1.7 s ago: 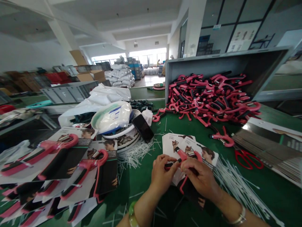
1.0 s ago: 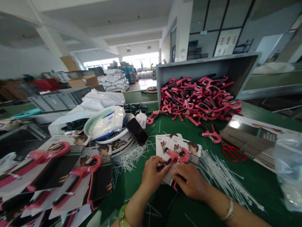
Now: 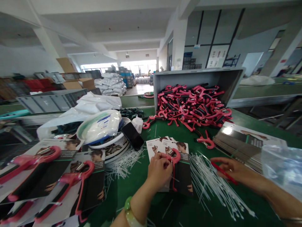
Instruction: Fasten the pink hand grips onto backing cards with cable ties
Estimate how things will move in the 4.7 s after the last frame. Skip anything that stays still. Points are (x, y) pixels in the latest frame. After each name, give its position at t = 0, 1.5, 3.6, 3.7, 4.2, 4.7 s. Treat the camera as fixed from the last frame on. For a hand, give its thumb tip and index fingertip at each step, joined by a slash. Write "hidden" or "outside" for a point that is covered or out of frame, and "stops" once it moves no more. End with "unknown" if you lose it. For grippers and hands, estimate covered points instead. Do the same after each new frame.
backing card with pink hand grip attached: (175, 165) (172, 166) hidden (165, 167) (166, 166) (167, 167)
red-handled scissors: hidden (185, 171) (172, 158) (172, 156) (176, 161) (176, 159)

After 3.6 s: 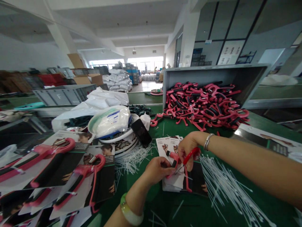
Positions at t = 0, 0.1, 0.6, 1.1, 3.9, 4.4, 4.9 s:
backing card with pink hand grip attached: hidden (183, 168) (185, 168) (187, 169) (73, 196) (62, 209) (65, 188)
red-handled scissors: (187, 158) (186, 157) (191, 162) (190, 160) (229, 165) (232, 165) (232, 165)
right hand: (192, 172)/(189, 168) (192, 169)/(188, 166) (199, 178)/(188, 168) (197, 174)/(185, 167) (234, 161)/(227, 154) (230, 144)/(224, 141) (217, 136)/(211, 139)

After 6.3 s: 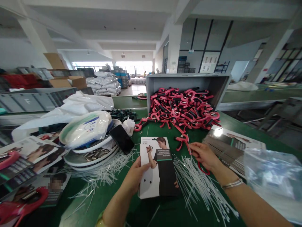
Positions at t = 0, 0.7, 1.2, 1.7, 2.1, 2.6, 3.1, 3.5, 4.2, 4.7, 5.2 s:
printed backing card: (158, 166) (160, 164) (159, 166) (165, 172) (171, 175) (177, 172) (172, 173) (150, 168) (141, 169) (152, 172) (170, 170)
white cable tie: (190, 150) (165, 164) (166, 167) (164, 169) (167, 172) (176, 198) (167, 186) (161, 177) (150, 163) hidden hidden
left hand: (154, 163)/(151, 155) (151, 159)/(148, 151) (153, 160)/(147, 152) (162, 168)/(156, 159) (164, 170)/(154, 159) (160, 167)/(156, 154) (156, 166)/(158, 156) (149, 165)/(155, 164) (145, 166)/(147, 158) (150, 167)/(154, 168) (155, 167)/(154, 154)
right hand: (188, 144)/(189, 148) (164, 164)/(166, 168) (179, 171)/(175, 173) (169, 174)/(166, 176) (175, 176)/(168, 173) (183, 159)/(179, 165) (169, 158)/(163, 161) (162, 165)/(155, 166) (155, 167)/(152, 171) (157, 161)/(153, 160) (180, 152)/(161, 158)

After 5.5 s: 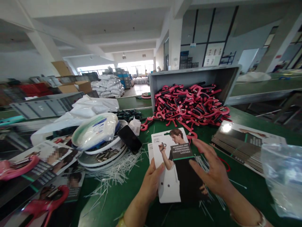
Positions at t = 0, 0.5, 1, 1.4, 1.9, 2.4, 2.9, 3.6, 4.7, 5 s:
printed backing card: (176, 165) (174, 164) (168, 163) (163, 163) (170, 164) (161, 160) (165, 159) (171, 164) (186, 156) (183, 157)
white cable tie: hidden hidden hidden hidden (168, 151) (165, 148) (170, 145) (175, 147) hidden hidden
white cable tie: hidden hidden hidden (203, 155) (185, 165) (175, 178) (171, 174) hidden (181, 165) (181, 164)
right hand: (191, 158)/(188, 144) (185, 156)/(181, 151) (202, 165)/(202, 169) (204, 158)/(206, 164) (183, 157)/(185, 161) (180, 180)/(184, 185) (176, 175)/(179, 180) (176, 186)/(172, 175) (193, 166)/(193, 159) (191, 170)/(188, 162)

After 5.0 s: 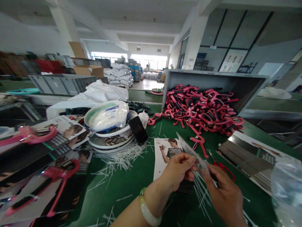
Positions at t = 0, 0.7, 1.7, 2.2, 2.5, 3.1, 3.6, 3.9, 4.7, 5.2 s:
pink hand grip: (199, 142) (199, 142) (199, 142) (194, 141) (190, 140) (173, 160) (173, 159) (173, 159) (174, 161) (173, 162)
printed backing card: (193, 158) (180, 161) (173, 159) (170, 159) (174, 161) (172, 163) stops
white cable tie: hidden (185, 144) hidden hidden hidden hidden hidden (173, 147) (175, 151) (174, 152)
white cable tie: (195, 164) (173, 167) (162, 162) (153, 159) (155, 160) (152, 160) (158, 165) stops
left hand: (197, 156)/(193, 162) (177, 171)/(176, 166) (162, 162)/(157, 160) (164, 169)/(156, 156) (168, 173)/(160, 158) (163, 174)/(158, 156) (162, 144)/(160, 141) (177, 146)/(175, 146) (174, 152)/(176, 151) (174, 153)/(177, 151)
right hand: (203, 172)/(200, 164) (184, 180)/(178, 172) (183, 161)/(183, 158) unknown

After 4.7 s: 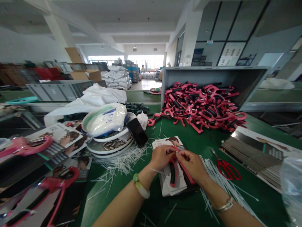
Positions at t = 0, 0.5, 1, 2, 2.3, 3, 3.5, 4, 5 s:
pink hand grip: (175, 163) (174, 164) (174, 163) (174, 167) (176, 168) (174, 167) (169, 166) (167, 167) (166, 166)
white cable tie: (176, 153) (175, 153) (173, 148) (175, 162) (176, 163) hidden hidden hidden hidden
white cable tie: (159, 172) (159, 172) (159, 172) (159, 172) (159, 172) (159, 186) (167, 180) (168, 179) (167, 178)
left hand: (175, 153)/(177, 152) (175, 154)/(177, 152) (175, 150)/(177, 151) (174, 160)/(175, 157) (178, 164)/(175, 158) (155, 175)/(156, 167) (164, 179)/(165, 179) (161, 180)/(166, 175) (161, 180)/(166, 176)
right hand: (177, 154)/(176, 158) (176, 154)/(177, 160) (176, 155)/(174, 153) (182, 170)/(177, 173) (182, 169)/(179, 172) (184, 183)/(181, 184) (172, 176)/(171, 179) (175, 178)/(172, 176) (174, 177)/(171, 176)

